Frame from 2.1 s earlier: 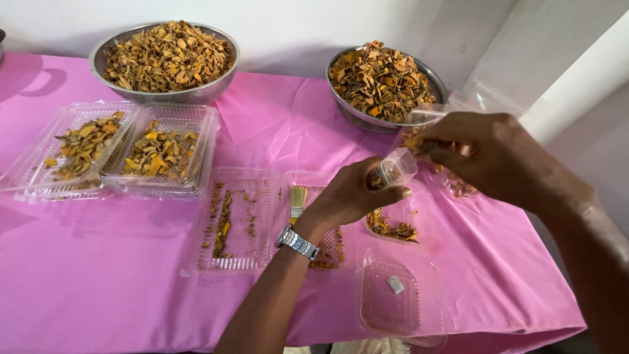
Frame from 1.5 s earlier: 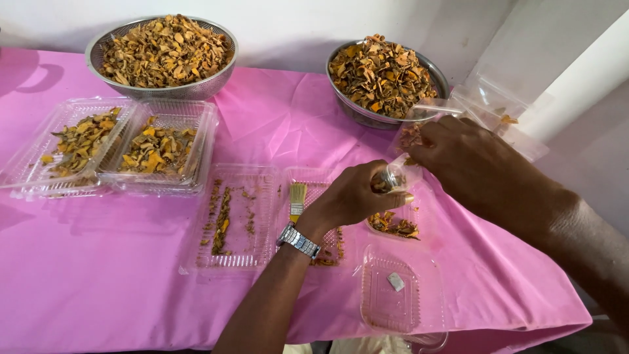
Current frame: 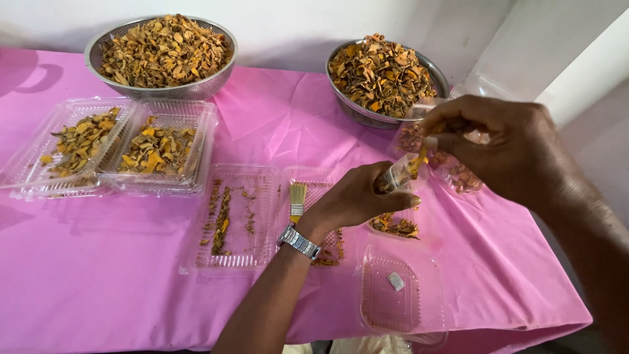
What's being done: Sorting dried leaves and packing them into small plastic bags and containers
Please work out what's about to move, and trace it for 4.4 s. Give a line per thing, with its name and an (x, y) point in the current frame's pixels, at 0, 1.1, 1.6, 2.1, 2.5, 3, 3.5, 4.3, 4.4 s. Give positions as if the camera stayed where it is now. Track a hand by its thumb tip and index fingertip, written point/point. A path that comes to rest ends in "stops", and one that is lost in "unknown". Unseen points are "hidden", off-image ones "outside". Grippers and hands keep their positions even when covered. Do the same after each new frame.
small clear zip bag of dried leaves: (398, 175) (398, 180) (396, 175) (397, 175) (389, 172) (381, 167) (368, 159) (381, 164) (386, 167)
pinch of dried yellow-brown leaves: (418, 160) (406, 177) hidden hidden hidden hidden hidden hidden hidden
pinch of dried yellow-brown leaves: hidden hidden hidden hidden hidden hidden (380, 218) (395, 199) (407, 186)
left hand: (416, 200)/(389, 193) (419, 202)/(406, 193) (425, 196)/(418, 184) (421, 195)/(416, 186) (406, 186)/(409, 173) (401, 179)/(397, 176) (392, 170)/(384, 163) (410, 179)/(386, 146) (407, 185)/(392, 161)
right hand: (429, 143)/(426, 129) (422, 168)/(415, 157) (414, 165)/(402, 171) (415, 198)/(398, 186) (373, 199)/(377, 195) (420, 167)/(415, 129) (376, 232)/(373, 202) (391, 210)/(386, 198) (408, 194)/(401, 181)

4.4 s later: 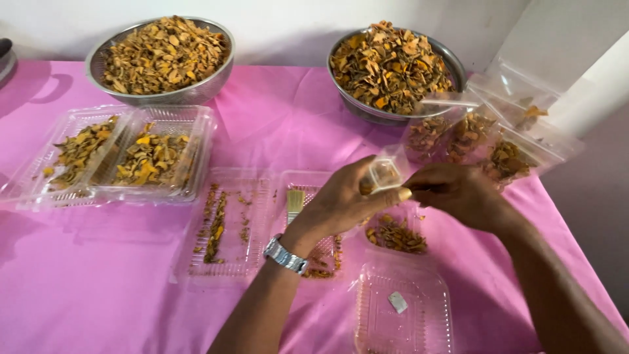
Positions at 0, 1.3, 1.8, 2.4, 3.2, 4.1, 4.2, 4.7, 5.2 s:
small clear zip bag of dried leaves: (383, 173) (388, 178) (391, 173) (389, 173) (394, 182) (394, 181) (394, 180) (395, 172) (399, 184)
pinch of dried yellow-brown leaves: hidden hidden hidden (398, 229) (424, 154) (405, 172) (403, 173) (414, 169) (414, 181)
left hand: (404, 194)/(392, 165) (410, 202)/(402, 188) (410, 197)/(401, 164) (417, 201)/(395, 159) (420, 208)/(397, 202) (414, 203)/(399, 194) (415, 203)/(399, 194) (415, 204)/(417, 180) (423, 209)/(414, 195)
right hand: (414, 199)/(405, 185) (446, 183)/(422, 149) (407, 254)/(384, 223) (400, 236)/(391, 226) (429, 147)/(430, 131) (405, 178)/(402, 150) (408, 173)/(404, 151) (458, 142)/(453, 126) (427, 173)/(427, 166)

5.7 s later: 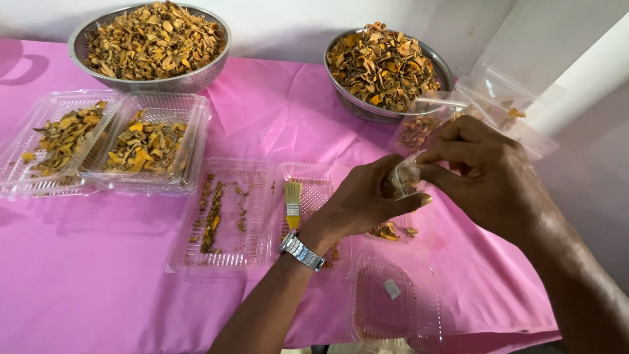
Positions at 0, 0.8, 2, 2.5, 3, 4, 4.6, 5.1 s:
small clear zip bag of dried leaves: (403, 178) (405, 179) (389, 156) (390, 156) (397, 163) (396, 170) (396, 171) (400, 176)
pinch of dried yellow-brown leaves: hidden hidden (389, 232) (405, 219) (439, 153) (408, 157) (408, 162) (412, 166)
left hand: (426, 202)/(418, 178) (427, 200)/(423, 160) (410, 174)/(390, 155) (410, 173)/(389, 154) (416, 183)/(397, 171) (409, 187)/(393, 177) (414, 190)/(401, 172) (422, 194)/(404, 183)
right hand: (419, 169)/(419, 160) (432, 172)/(420, 160) (389, 238)/(377, 227) (397, 233)/(392, 223) (447, 171)/(440, 147) (414, 164)/(410, 148) (416, 161)/(412, 147) (445, 162)/(444, 152)

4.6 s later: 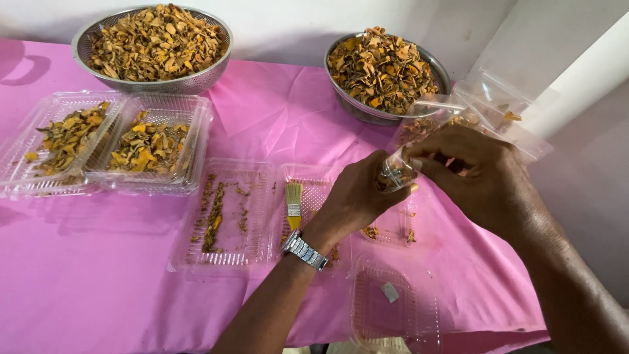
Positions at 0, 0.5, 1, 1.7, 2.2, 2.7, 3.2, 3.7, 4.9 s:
small clear zip bag of dried leaves: (396, 172) (400, 177) (405, 178) (412, 168) (391, 149) (393, 149) (394, 151) stops
pinch of dried yellow-brown leaves: (408, 163) (412, 167) (413, 185) hidden hidden hidden hidden hidden hidden
left hand: (413, 191)/(401, 173) (421, 195)/(403, 184) (425, 199)/(403, 192) (434, 194)/(425, 153) (409, 168)/(393, 132) (412, 168)/(393, 132) (411, 168)/(396, 131) (409, 169)/(394, 139) (412, 175)/(398, 141)
right hand: (415, 162)/(412, 149) (444, 163)/(443, 153) (418, 195)/(422, 185) (437, 179)/(440, 166) (418, 242)/(415, 216) (418, 247)/(417, 226) (422, 231)/(418, 219) (428, 245)/(419, 227) (401, 235)/(408, 227)

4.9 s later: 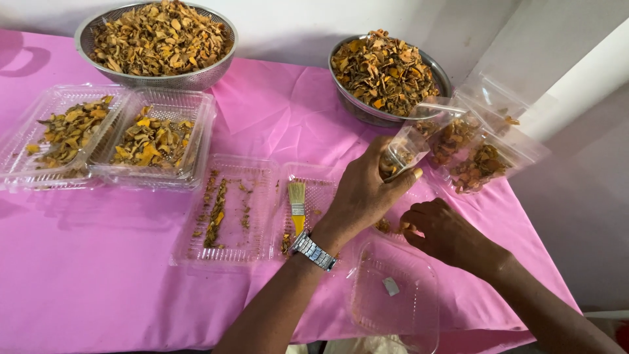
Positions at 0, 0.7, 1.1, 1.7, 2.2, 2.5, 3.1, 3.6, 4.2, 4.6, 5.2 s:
small clear zip bag of dried leaves: (401, 154) (414, 169) (411, 165) (405, 161) (406, 160) (407, 160) (408, 160) (409, 162) (411, 168) (409, 169) (402, 156)
left hand: (416, 176)/(402, 142) (430, 190)/(423, 145) (428, 186)/(422, 154) (419, 183)/(408, 147) (424, 184)/(411, 149) (426, 183)/(413, 149) (425, 181)/(412, 147) (426, 183)/(415, 142) (429, 188)/(423, 156) (427, 188)/(421, 158) (416, 181)/(404, 144)
right hand: (401, 235)/(408, 228) (448, 151)/(446, 140) (461, 154)/(458, 144) (411, 241)/(414, 229) (392, 227)/(396, 218) (384, 232)/(396, 223) (386, 221)/(392, 213) (436, 189)/(434, 180) (438, 156)/(433, 147) (438, 154)/(429, 142) (385, 231)/(390, 218)

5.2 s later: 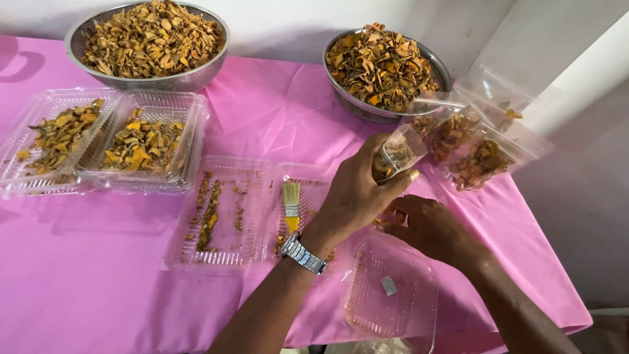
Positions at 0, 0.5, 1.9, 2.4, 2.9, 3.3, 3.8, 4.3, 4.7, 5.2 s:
left hand: (411, 180)/(398, 142) (412, 178)/(399, 141) (415, 181)/(405, 147) (411, 180)/(398, 143) (409, 180)/(398, 143) (411, 177)/(398, 143) (418, 181)/(405, 145) (420, 185)/(414, 153) (417, 177)/(404, 146) (413, 174)/(397, 137)
right hand: (384, 230)/(388, 217) (379, 228)/(386, 224) (426, 182)/(427, 170) (371, 227)/(382, 219) (390, 231)/(395, 227) (393, 234)/(398, 227) (444, 179)/(443, 171) (431, 148)/(429, 140) (439, 147)/(435, 140) (381, 200)/(393, 200)

